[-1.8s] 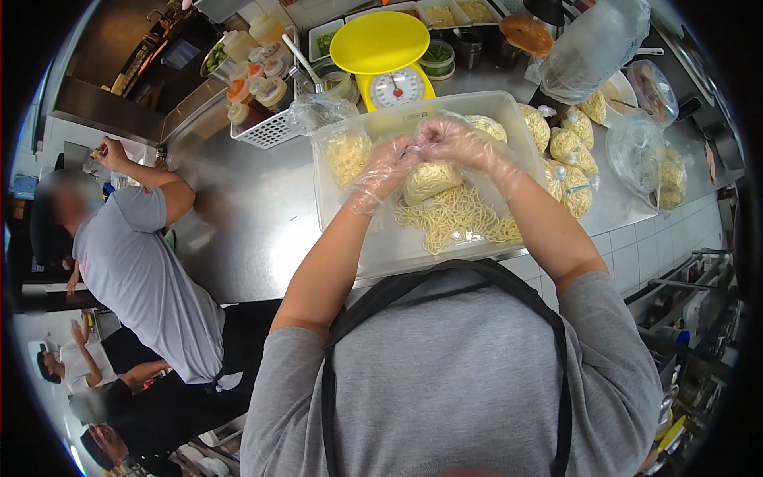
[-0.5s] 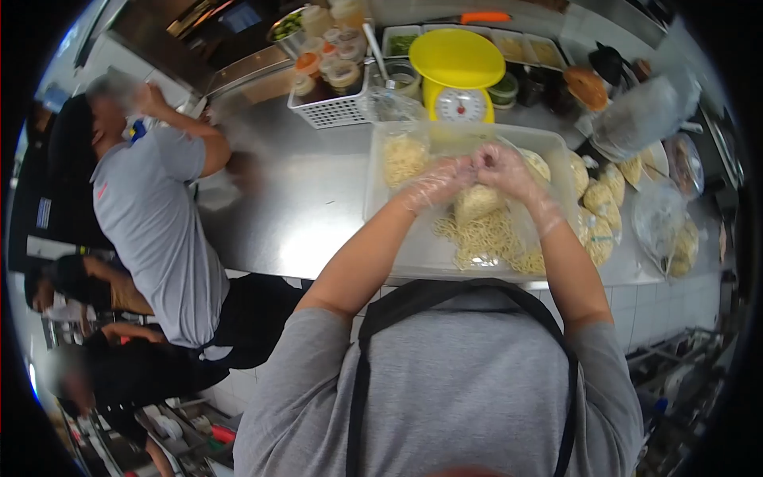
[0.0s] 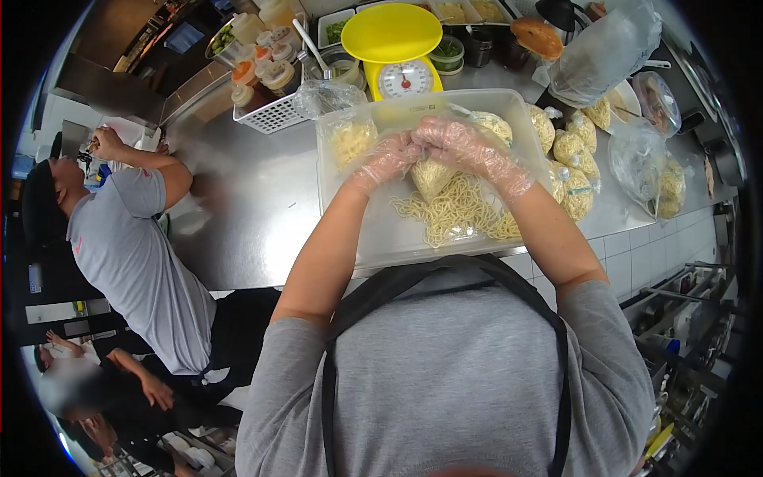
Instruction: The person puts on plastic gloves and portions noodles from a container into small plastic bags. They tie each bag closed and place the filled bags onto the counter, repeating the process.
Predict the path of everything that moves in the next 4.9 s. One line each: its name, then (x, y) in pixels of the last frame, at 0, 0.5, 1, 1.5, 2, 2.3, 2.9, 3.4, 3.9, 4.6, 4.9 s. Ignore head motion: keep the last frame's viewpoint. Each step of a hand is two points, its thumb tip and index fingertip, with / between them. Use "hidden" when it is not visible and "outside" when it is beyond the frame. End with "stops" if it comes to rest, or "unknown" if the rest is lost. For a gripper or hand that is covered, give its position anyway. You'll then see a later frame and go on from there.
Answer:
right hand: (427, 151)/(420, 138) (431, 149)/(432, 142) (435, 141)/(437, 136) (434, 145)/(428, 138) (427, 142)/(418, 135) (428, 147)/(421, 140) (439, 143)/(439, 139) (436, 153)/(426, 144) (432, 152)/(422, 143) (446, 149)/(446, 140) (437, 151)/(433, 145)

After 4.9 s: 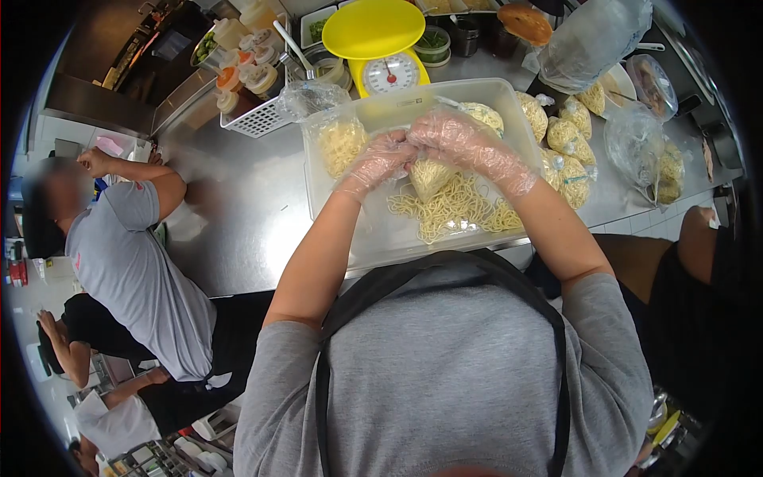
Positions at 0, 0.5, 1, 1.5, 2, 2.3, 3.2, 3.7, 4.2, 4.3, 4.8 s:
right hand: (425, 146)/(420, 141) (424, 143)/(418, 140) (425, 152)/(420, 144) (427, 153)/(421, 144) (442, 142)/(446, 133) (439, 141)/(446, 132) (430, 145)/(435, 139) (417, 137)/(415, 140) (419, 141)/(421, 144) (425, 150)/(427, 144) (437, 150)/(439, 138)

